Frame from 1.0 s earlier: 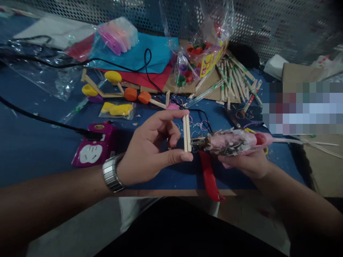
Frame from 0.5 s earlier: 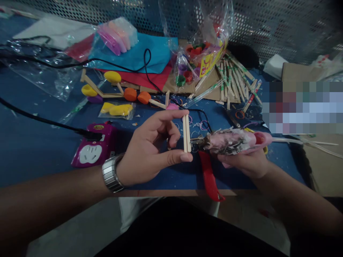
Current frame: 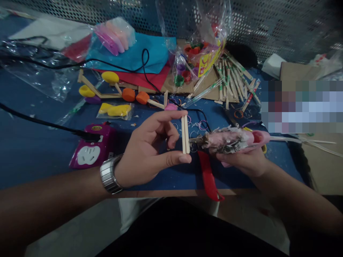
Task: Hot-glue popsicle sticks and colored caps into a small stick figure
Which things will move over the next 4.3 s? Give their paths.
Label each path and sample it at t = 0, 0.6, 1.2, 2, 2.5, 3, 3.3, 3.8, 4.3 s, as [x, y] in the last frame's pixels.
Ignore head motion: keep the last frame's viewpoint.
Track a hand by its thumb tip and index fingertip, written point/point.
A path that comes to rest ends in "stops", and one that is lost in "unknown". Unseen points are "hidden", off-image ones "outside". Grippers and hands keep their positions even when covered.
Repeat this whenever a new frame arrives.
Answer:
pink hot glue gun: [232, 141] [232, 140] [233, 139] [233, 138] [233, 137] [234, 136] [234, 135] stops
glued bundle of wooden sticks: [185, 135] [186, 135] [186, 137] [187, 139] [188, 140] [189, 142] [189, 142] [190, 144] [190, 145]
left hand: [195, 164]/[191, 117] [195, 164]/[192, 117] [195, 165]/[191, 119] [195, 170]/[192, 119] [195, 171]/[193, 120] [195, 170]/[196, 120] [195, 171]/[197, 120] [197, 173]/[198, 123] [197, 175]/[197, 124]

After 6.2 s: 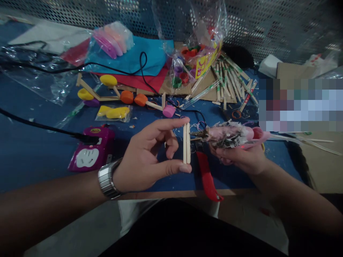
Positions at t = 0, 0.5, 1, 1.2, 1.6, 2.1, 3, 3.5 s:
pink hot glue gun: [232, 136] [232, 138] [233, 139] [228, 139] [229, 141] [230, 142] [228, 142] [231, 143]
left hand: [193, 173]/[192, 123] [193, 172]/[191, 122] [193, 169]/[192, 121] [191, 166]/[191, 118] [193, 168]/[189, 117] [194, 167]/[187, 117] [193, 169]/[189, 117] [194, 166]/[190, 120]
right hand: [213, 152]/[207, 138] [214, 156]/[208, 139] [213, 154]/[205, 142] [213, 157]/[204, 144] [214, 158]/[204, 147] [213, 159]/[200, 146] [213, 160]/[197, 148] [213, 160]/[200, 148]

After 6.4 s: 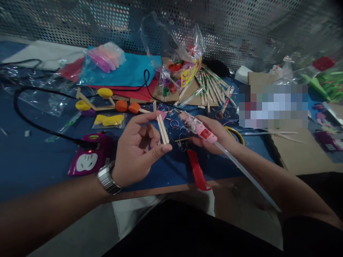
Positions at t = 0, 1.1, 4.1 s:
glued bundle of wooden sticks: [163, 129] [175, 152] [180, 142]
left hand: [174, 148]/[161, 114] [184, 174]/[180, 133] [184, 162]/[180, 125]

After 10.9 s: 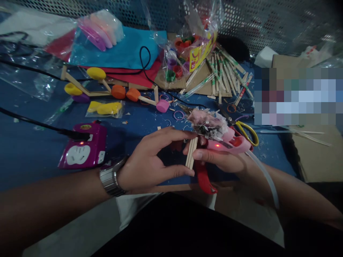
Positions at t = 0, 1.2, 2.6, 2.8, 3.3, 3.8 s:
pink hot glue gun: [217, 131] hidden [226, 122] [229, 119] [227, 121] [230, 120]
glued bundle of wooden sticks: [191, 153] [188, 149] [187, 148] [186, 146] stops
short wooden stick: [194, 153] [191, 150] [189, 148] [188, 146] stops
left hand: [198, 178]/[198, 139] [196, 173]/[189, 138] [192, 168]/[189, 136] [191, 167]/[188, 134] [191, 167]/[188, 135] [191, 162]/[188, 132]

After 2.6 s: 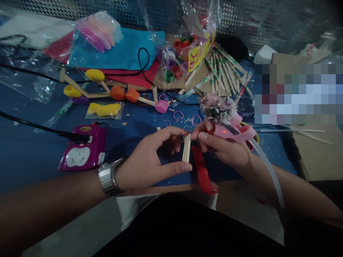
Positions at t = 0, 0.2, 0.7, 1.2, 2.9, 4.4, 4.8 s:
pink hot glue gun: [225, 121] [228, 119] [226, 121] [229, 119] [214, 127] [230, 123] [230, 123]
glued bundle of wooden sticks: [186, 148] [186, 146] [186, 146] [184, 144] [189, 146] [188, 138] [189, 139]
short wooden stick: [189, 148] [188, 146] [188, 146] [186, 144] hidden [190, 140] [190, 142]
left hand: [192, 168]/[189, 136] [191, 167]/[188, 135] [191, 167]/[188, 135] [191, 163]/[187, 132] [194, 166]/[193, 132] [181, 144]/[176, 150] [183, 146]/[177, 151]
right hand: [197, 135]/[203, 135] [201, 133]/[209, 131] [201, 136]/[209, 135] [203, 136]/[212, 132] [188, 141]/[187, 146] [196, 136]/[201, 132] [195, 133]/[204, 134]

